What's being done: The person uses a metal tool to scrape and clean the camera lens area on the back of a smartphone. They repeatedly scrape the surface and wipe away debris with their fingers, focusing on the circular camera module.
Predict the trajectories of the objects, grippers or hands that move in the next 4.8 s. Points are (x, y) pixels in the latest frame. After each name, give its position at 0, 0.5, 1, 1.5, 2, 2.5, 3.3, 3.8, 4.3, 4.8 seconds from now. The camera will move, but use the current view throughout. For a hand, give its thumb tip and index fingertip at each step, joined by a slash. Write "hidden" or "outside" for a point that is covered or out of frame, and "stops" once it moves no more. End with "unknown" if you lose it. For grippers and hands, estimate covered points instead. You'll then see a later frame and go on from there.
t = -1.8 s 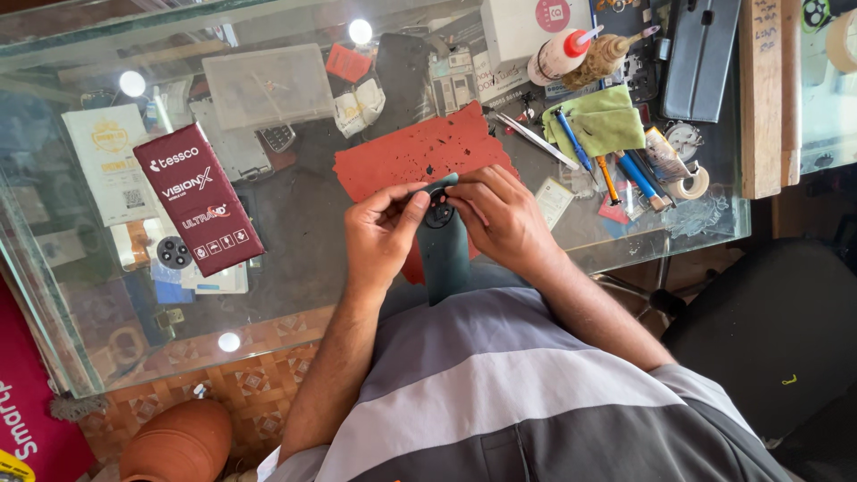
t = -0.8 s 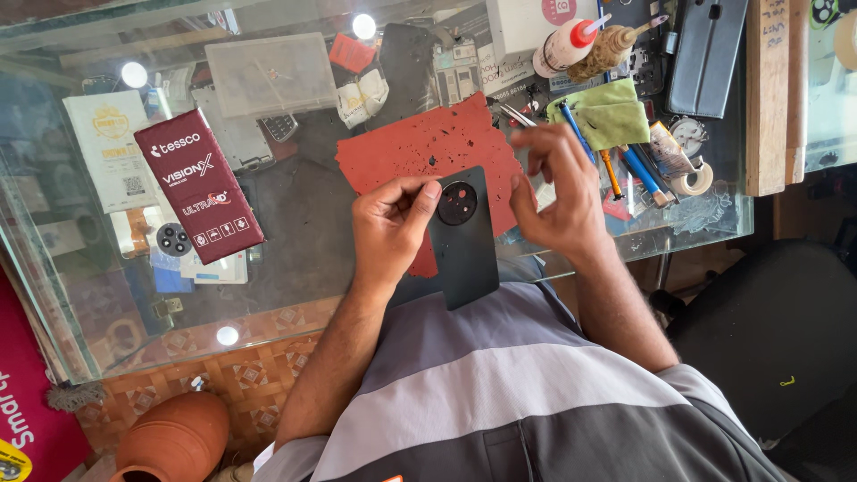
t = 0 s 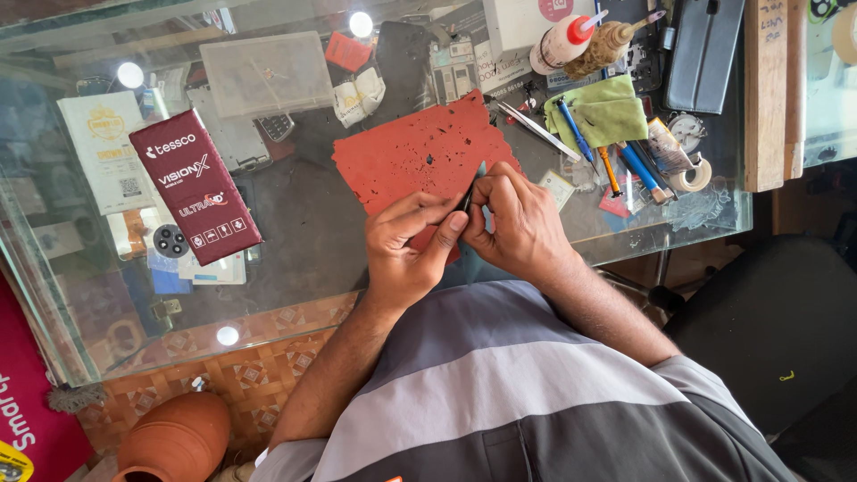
dark teal smartphone back panel: (467, 228) (476, 234) (480, 233) (472, 221) (455, 207) (466, 221) (465, 224) (465, 212) (463, 219) (465, 212)
left hand: (462, 214)/(464, 200) (450, 212)/(458, 201) (421, 199)/(431, 190) (446, 212)/(444, 194) (447, 219)/(443, 200) (413, 210)/(419, 195) (401, 224)/(403, 206) (432, 231)/(427, 214) (402, 219)/(404, 199) (432, 227)/(425, 209)
right hand: (467, 206)/(485, 197) (497, 207)/(499, 198) (506, 193)/(514, 189) (466, 200)/(475, 190) (461, 196)/(472, 187) (489, 190)/(480, 190) (536, 199)/(537, 187) (471, 215)/(482, 208) (494, 223)/(503, 218) (460, 232)/(469, 222)

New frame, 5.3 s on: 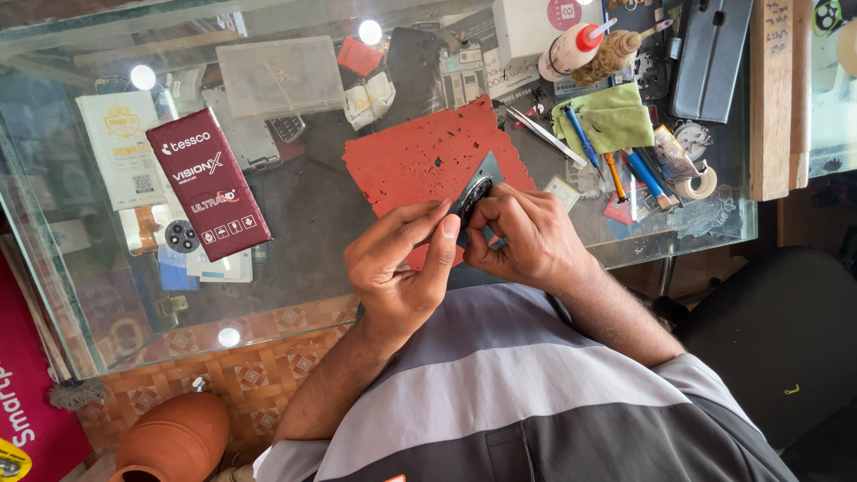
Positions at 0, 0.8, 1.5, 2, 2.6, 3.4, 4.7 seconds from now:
dark teal smartphone back panel: (474, 201) (457, 201) (431, 225) (435, 214) (396, 219) (447, 214) (444, 211)
metal tweezers: (546, 137) (546, 137) (546, 137) (548, 122) (513, 155) (475, 193) (466, 204)
left hand: (448, 218)/(446, 198) (422, 196)/(424, 185) (418, 178)/(408, 157) (422, 191)/(405, 148) (381, 175)/(377, 174) (425, 193)/(397, 167) (424, 193)/(404, 159)
right hand: (471, 226)/(488, 218) (465, 218)/(472, 213) (633, 165)/(639, 165) (582, 144)/(589, 129) (530, 173)/(518, 156) (484, 209)/(484, 190) (470, 212)/(457, 200)

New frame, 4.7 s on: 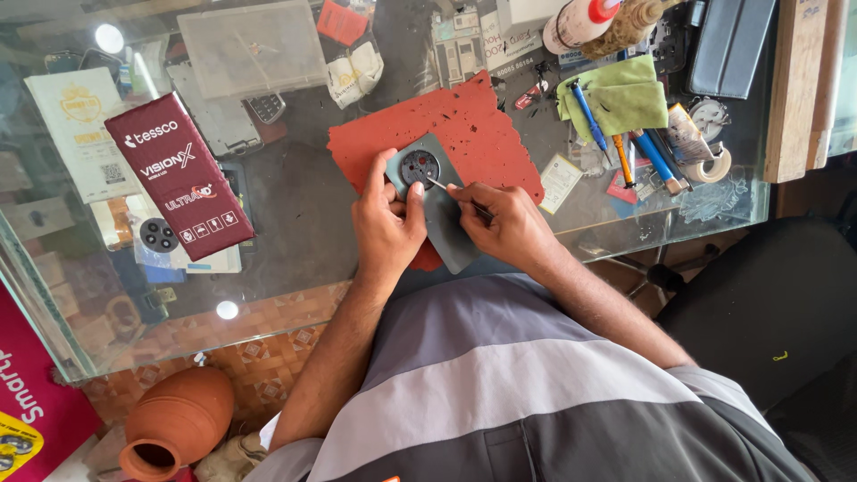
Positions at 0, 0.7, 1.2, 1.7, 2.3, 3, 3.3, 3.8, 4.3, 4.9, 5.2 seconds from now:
right hand: (467, 206)/(453, 193) (464, 204)/(454, 194) (461, 203)/(449, 191) (463, 204)/(451, 191) (460, 204)/(448, 194) (461, 204)/(449, 194) (455, 208)/(442, 197) (465, 198)/(461, 176) (461, 216)/(458, 209) (465, 208)/(462, 203) (462, 214)/(465, 214)

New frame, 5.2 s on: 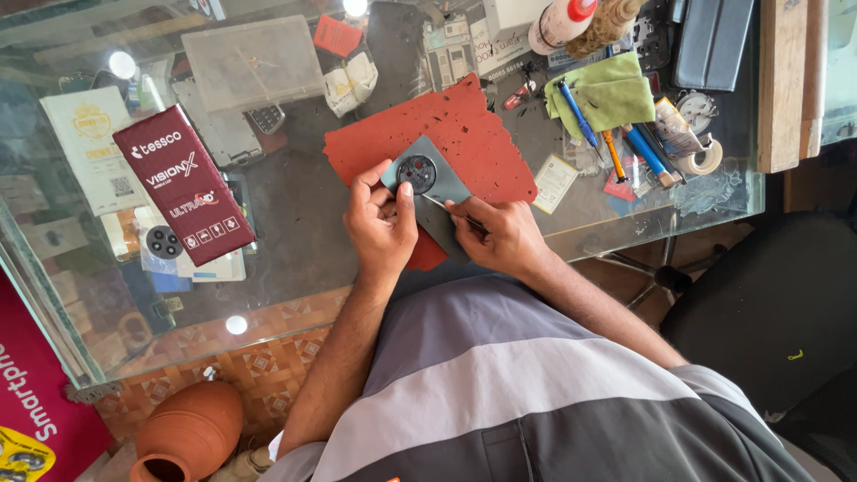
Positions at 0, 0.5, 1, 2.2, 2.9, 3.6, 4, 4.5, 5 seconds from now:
metal tweezers: (461, 216) (456, 202) (459, 197) (446, 197) stops
right hand: (458, 217)/(461, 217) (453, 207)/(453, 203) (456, 200)/(449, 188) (448, 203)/(437, 194) (443, 209)/(434, 195) (446, 204)/(438, 187) stops

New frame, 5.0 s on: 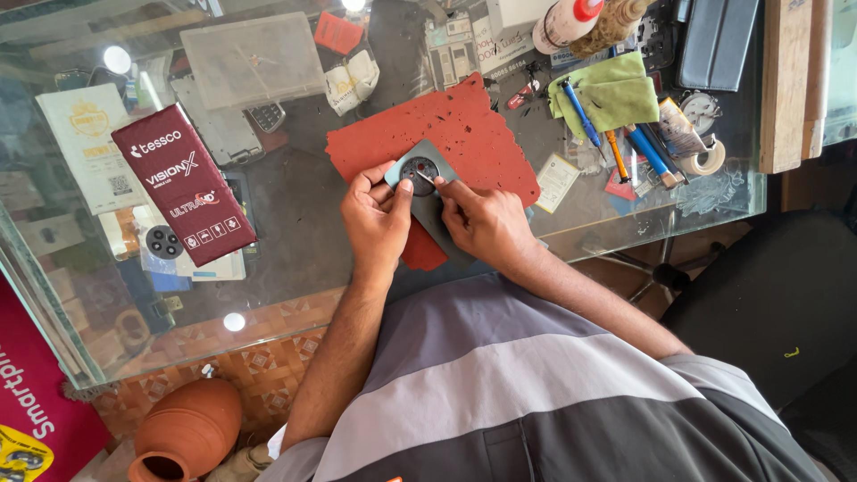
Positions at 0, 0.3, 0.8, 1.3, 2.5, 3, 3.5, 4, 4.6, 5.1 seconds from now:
dark teal smartphone back panel: (433, 206) (434, 206) (432, 204) (435, 206) (432, 209) (435, 210) (443, 204) (454, 208) (458, 203) (460, 204)
metal tweezers: (446, 193) (447, 189) (446, 191) (448, 193) (445, 192) (459, 189) (465, 177) (469, 187) (477, 184) (490, 173)
left hand: (405, 182)/(393, 164) (405, 182)/(394, 165) (405, 181)/(394, 162) (406, 182)/(395, 163) (405, 183)/(396, 164) (405, 184)/(393, 165) (423, 195)/(409, 171) (448, 225)/(439, 202) (454, 233)/(444, 205) (447, 227)/(434, 192)
right hand: (449, 202)/(441, 188) (450, 197)/(442, 180) (447, 196)/(437, 181) (449, 198)/(437, 185) (445, 197)/(435, 184) (449, 186)/(450, 175) (445, 188)/(456, 178) (458, 200)/(474, 193) (472, 199)/(485, 197) (483, 195)/(491, 193)

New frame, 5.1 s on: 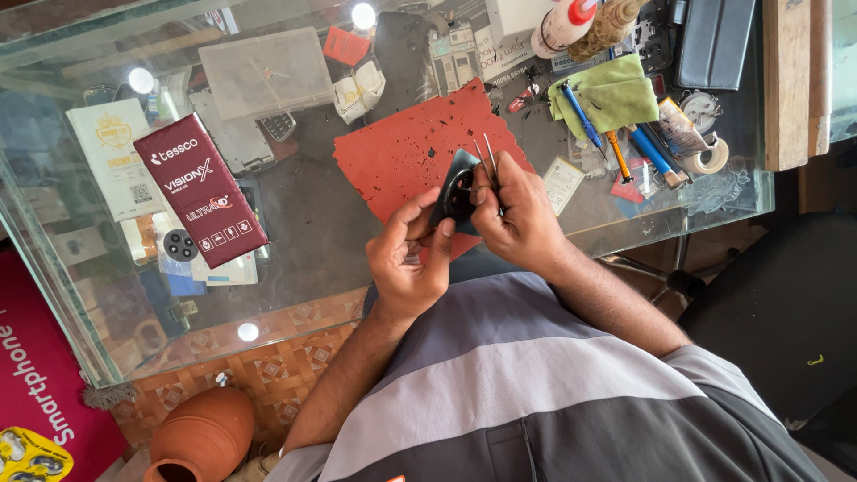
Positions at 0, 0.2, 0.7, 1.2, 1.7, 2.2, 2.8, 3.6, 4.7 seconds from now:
dark teal smartphone back panel: (462, 201) (469, 210) (469, 214) (462, 202) (482, 227) (471, 219) (452, 174) (476, 173) (479, 165)
metal tweezers: (491, 171) (509, 163) (493, 189) (474, 188) (546, 153) (551, 135) (519, 189) (491, 210) (477, 223)
left hand: (449, 223)/(436, 190) (434, 216)/(421, 180) (444, 221)/(427, 183) (454, 226)/(447, 190) (430, 220)/(421, 182) (418, 214)/(405, 175) (420, 194)/(387, 163) (443, 219)/(417, 175) (446, 216)/(425, 182)
right hand: (485, 193)/(492, 191) (496, 186)/(500, 188) (475, 193)/(484, 180) (470, 191)/(483, 181) (528, 156)/(521, 162) (530, 130)/(553, 147) (528, 192)/(512, 164) (473, 209)/(477, 184) (462, 209)/(468, 208)

